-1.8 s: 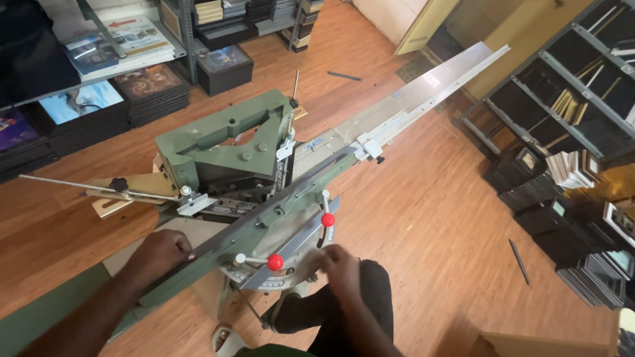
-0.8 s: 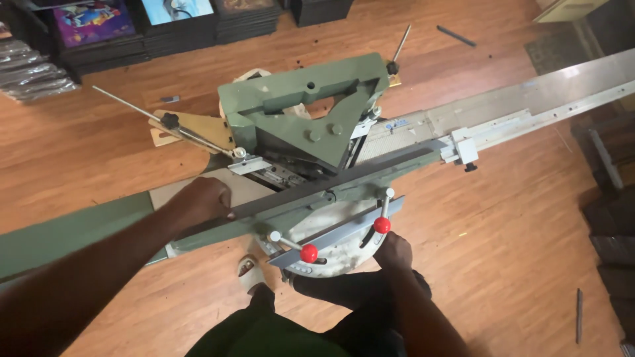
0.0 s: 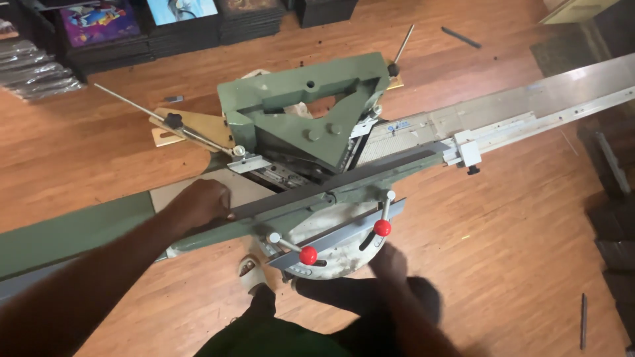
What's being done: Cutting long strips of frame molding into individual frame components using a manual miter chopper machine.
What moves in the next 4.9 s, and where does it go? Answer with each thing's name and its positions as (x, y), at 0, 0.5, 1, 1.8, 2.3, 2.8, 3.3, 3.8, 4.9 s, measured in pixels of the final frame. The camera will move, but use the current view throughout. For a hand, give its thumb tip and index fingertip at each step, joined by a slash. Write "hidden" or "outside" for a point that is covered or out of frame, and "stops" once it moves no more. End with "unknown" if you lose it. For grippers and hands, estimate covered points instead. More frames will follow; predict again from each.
long dark gray molding strip: (263, 205) (261, 207) (258, 205) (264, 200) (266, 198) (264, 192) (282, 190) (268, 203) (278, 197)
short mitered gray molding piece: hidden hidden hidden (388, 163) (388, 163) (382, 145) (398, 235) (347, 249) (341, 251)
feed lever with red knob: (384, 259) (400, 235) (389, 248) (393, 248) (381, 269) (381, 269) (381, 269) hidden (378, 273)
left hand: (231, 218)/(219, 211) (230, 219)/(219, 212) (230, 217)/(218, 211) (234, 212)/(222, 204) (240, 211)/(225, 203) (231, 200)/(233, 196) (279, 188)/(281, 190) (232, 216)/(231, 212) (245, 207)/(243, 205)
right hand: (370, 247)/(375, 243) (380, 229)/(388, 228) (373, 241)/(381, 239) (376, 239)/(383, 240) (423, 188)/(425, 192) (410, 150)/(402, 141) (402, 234)/(401, 238) (371, 261)/(365, 262) (367, 265)/(378, 256)

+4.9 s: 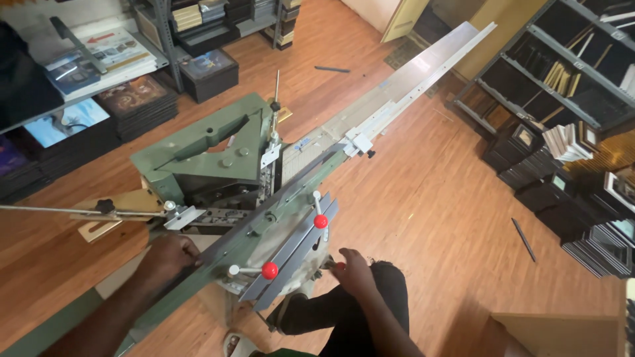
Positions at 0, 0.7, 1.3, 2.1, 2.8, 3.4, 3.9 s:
long dark gray molding strip: (226, 239) (221, 253) (222, 253) (221, 252) (218, 256) (218, 251) (215, 247)
feed lever with red knob: (339, 268) (340, 261) (339, 268) (346, 243) (347, 233) (342, 231) (340, 219)
green V-shaped cutter head: (210, 151) (217, 163) (215, 166) (221, 166) (220, 166) stops
left hand: (198, 261)/(195, 260) (198, 277)/(190, 270) (198, 275)/(189, 270) (197, 275)/(190, 271) (195, 274)/(189, 269) (188, 268)/(186, 266) (189, 268)/(180, 268)
right hand: (331, 266)/(338, 254) (328, 259)/(335, 258) (333, 263)/(335, 260) (337, 245)/(346, 245) (340, 236)/(343, 232) (335, 237)/(339, 233) (332, 230)/(336, 224)

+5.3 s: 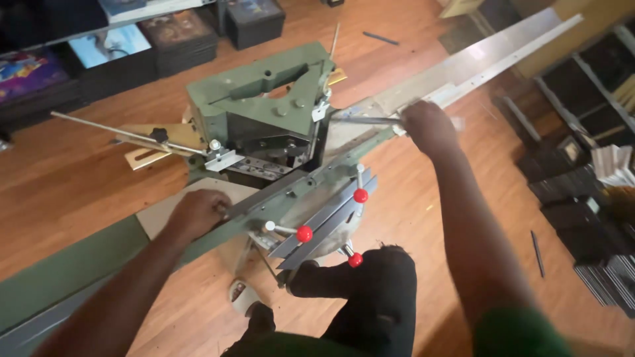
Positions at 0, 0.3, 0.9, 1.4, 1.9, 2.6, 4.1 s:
long dark gray molding strip: (250, 201) (278, 189) (256, 203) (234, 210) (238, 207) (219, 226) (221, 227)
short mitered gray molding piece: (375, 121) (362, 235) (313, 243) stops
feed lever with red knob: (355, 260) (355, 260) (355, 260) (355, 260) (332, 271) (350, 255) (346, 266)
green V-shaped cutter head: (268, 97) (268, 97) (268, 97) (268, 97) (268, 97) (234, 136) (244, 124)
left hand: (226, 216)/(229, 205) (268, 190)/(274, 186) (236, 212)/(240, 206) (190, 235)/(188, 232) (197, 227)/(196, 225) (187, 246)/(183, 243) (191, 244)/(186, 241)
right hand: (403, 126)/(404, 125) (370, 225)/(370, 232) (344, 248)/(342, 252) (358, 255)/(356, 259) (319, 268)/(330, 257) (341, 244)/(340, 243) (334, 254)/(338, 251)

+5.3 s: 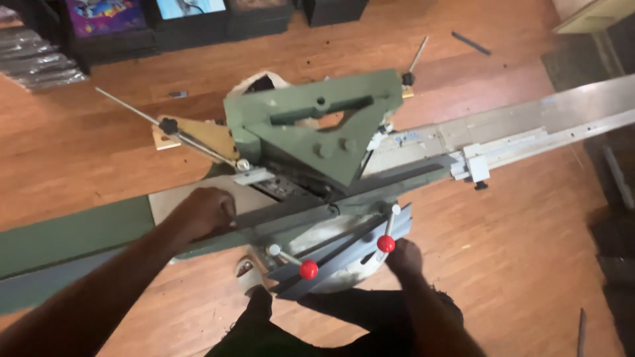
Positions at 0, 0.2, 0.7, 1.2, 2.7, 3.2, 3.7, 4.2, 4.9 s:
long dark gray molding strip: (266, 213) (265, 217) (264, 213) (261, 208) (276, 205) (289, 199) (272, 214) (275, 209) (260, 224)
short mitered gray molding piece: hidden hidden (392, 174) (392, 174) (366, 254) (348, 261) (333, 275) stops
feed lever with red knob: (400, 257) (412, 245) (416, 240) (392, 272) (392, 272) (386, 278) (378, 285) (374, 277) (385, 273)
green V-shaped cutter head: (317, 127) (322, 138) (323, 133) (314, 116) (314, 116) (314, 116) (314, 116) (314, 116) (295, 142)
left hand: (233, 221)/(229, 220) (233, 222)/(230, 221) (235, 219)/(233, 217) (232, 213)/(230, 212) (255, 213)/(255, 208) (264, 201)/(271, 195) (242, 220)/(248, 215) (244, 213)/(248, 213) (226, 225)/(227, 227)
right hand: (385, 246)/(387, 244) (394, 235)/(397, 231) (395, 234)/(401, 231) (400, 260)/(407, 261) (375, 245)/(373, 249) (368, 246)/(367, 260) (373, 299)/(371, 309) (362, 278)/(369, 274) (362, 267)/(373, 268)

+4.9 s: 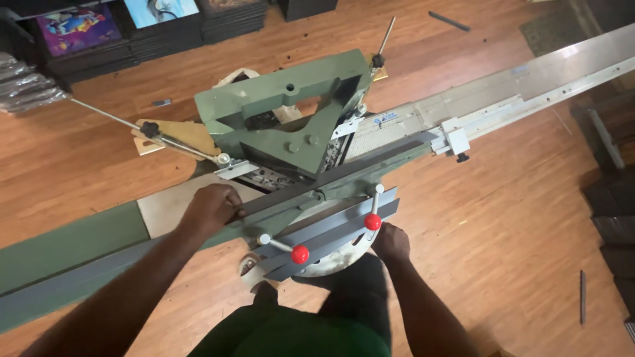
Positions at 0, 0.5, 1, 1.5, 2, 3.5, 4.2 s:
long dark gray molding strip: (265, 202) (266, 200) (264, 203) (267, 199) (262, 203) (262, 199) (242, 196)
feed lever with red knob: (387, 241) (375, 263) (395, 233) (375, 265) (399, 223) (396, 229) (391, 252)
green V-shaped cutter head: (291, 119) (290, 108) (293, 119) (289, 101) (289, 117) (292, 110) (307, 100)
left hand: (233, 205)/(234, 208) (238, 206)/(237, 206) (234, 208)/(233, 210) (237, 206)/(235, 207) (233, 208)/(231, 210) (240, 208)/(221, 210) (211, 204)/(212, 203)
right hand: (365, 236)/(376, 236) (363, 249)/(365, 247) (378, 224)/(385, 222) (367, 252)/(368, 249) (379, 215)/(387, 212) (379, 222)/(385, 221) (420, 122)/(417, 117)

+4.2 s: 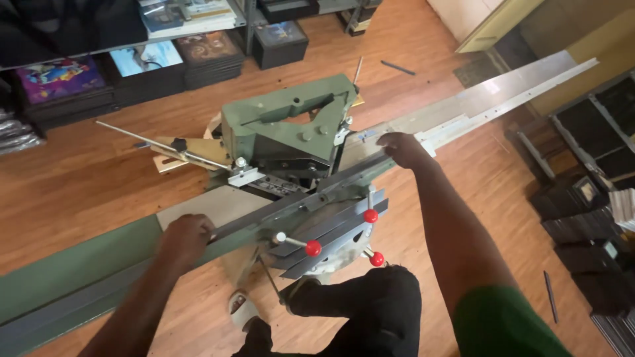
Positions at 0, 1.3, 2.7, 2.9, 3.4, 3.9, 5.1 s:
long dark gray molding strip: (238, 224) (265, 230) (282, 221) (278, 222) (272, 228) stops
short mitered gray molding piece: (359, 169) (346, 262) (356, 264) stops
feed lever with red knob: (377, 259) (377, 259) (379, 267) (384, 264) (387, 260) (380, 270) (400, 237)
green V-shaped cutter head: (294, 121) (294, 121) (294, 121) (303, 134) (298, 146) (300, 140) (303, 153)
left hand: (209, 235)/(209, 233) (236, 247)/(238, 238) (261, 233)/(266, 223) (257, 234)/(250, 232) (252, 240)/(238, 243) stops
right hand: (390, 148)/(387, 143) (350, 265)/(348, 271) (369, 263)/(372, 257) (378, 256)/(379, 259) (377, 251)/(378, 249) (369, 260)/(370, 255) (382, 232)/(380, 230)

